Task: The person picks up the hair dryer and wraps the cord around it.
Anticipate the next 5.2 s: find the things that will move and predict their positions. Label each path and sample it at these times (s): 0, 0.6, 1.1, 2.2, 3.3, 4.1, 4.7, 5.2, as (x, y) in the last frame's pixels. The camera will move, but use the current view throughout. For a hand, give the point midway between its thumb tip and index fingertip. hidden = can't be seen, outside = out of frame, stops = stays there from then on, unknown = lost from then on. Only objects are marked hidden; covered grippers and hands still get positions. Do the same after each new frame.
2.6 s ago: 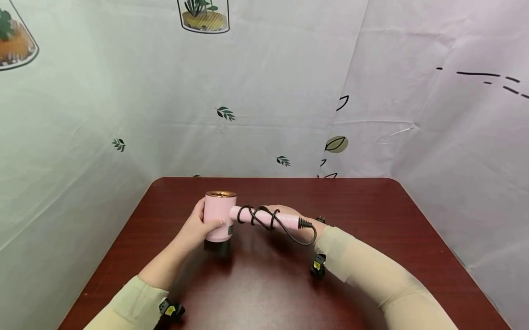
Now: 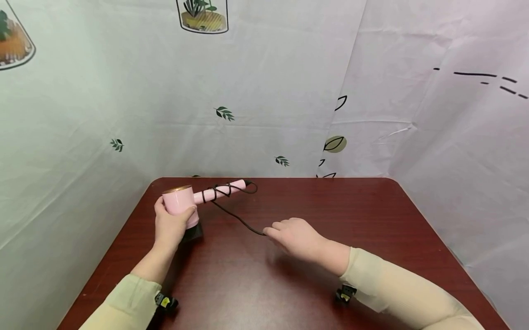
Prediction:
pink hair dryer with black cord: (195, 199) (206, 204) (214, 211) (229, 237) (234, 228) (231, 206) (220, 198) (217, 199)
left hand: (171, 201) (183, 202) (194, 204) (216, 225) (217, 219) (210, 204) (197, 198) (194, 200)
right hand: (266, 238) (246, 232) (233, 210) (253, 174) (264, 204) (268, 219) (272, 234) (276, 244)

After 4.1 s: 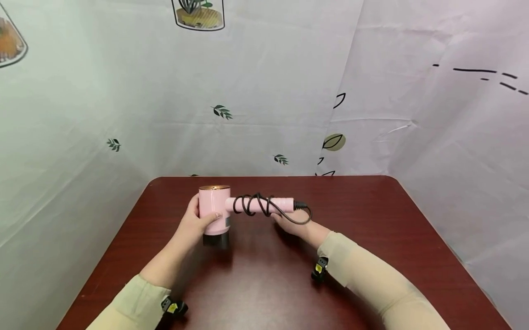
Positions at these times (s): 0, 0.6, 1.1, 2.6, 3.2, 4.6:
pink hair dryer with black cord: (229, 205) (218, 197) (215, 199) (225, 215) (230, 220) (231, 209)
left hand: (208, 204) (195, 198) (192, 199) (204, 209) (209, 214) (212, 211)
right hand: (267, 218) (270, 233) (274, 244) (276, 192) (276, 190) (264, 216)

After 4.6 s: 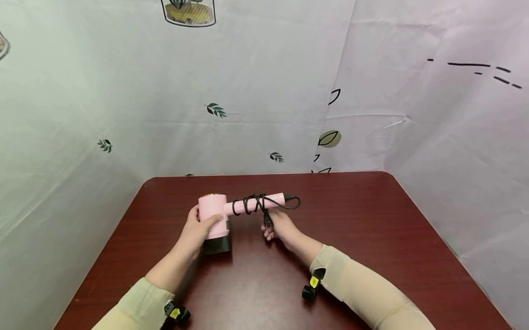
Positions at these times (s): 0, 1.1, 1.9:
pink hair dryer with black cord: (226, 209) (242, 213) hidden
left hand: (207, 211) (224, 212) unknown
right hand: (260, 215) (270, 229) unknown

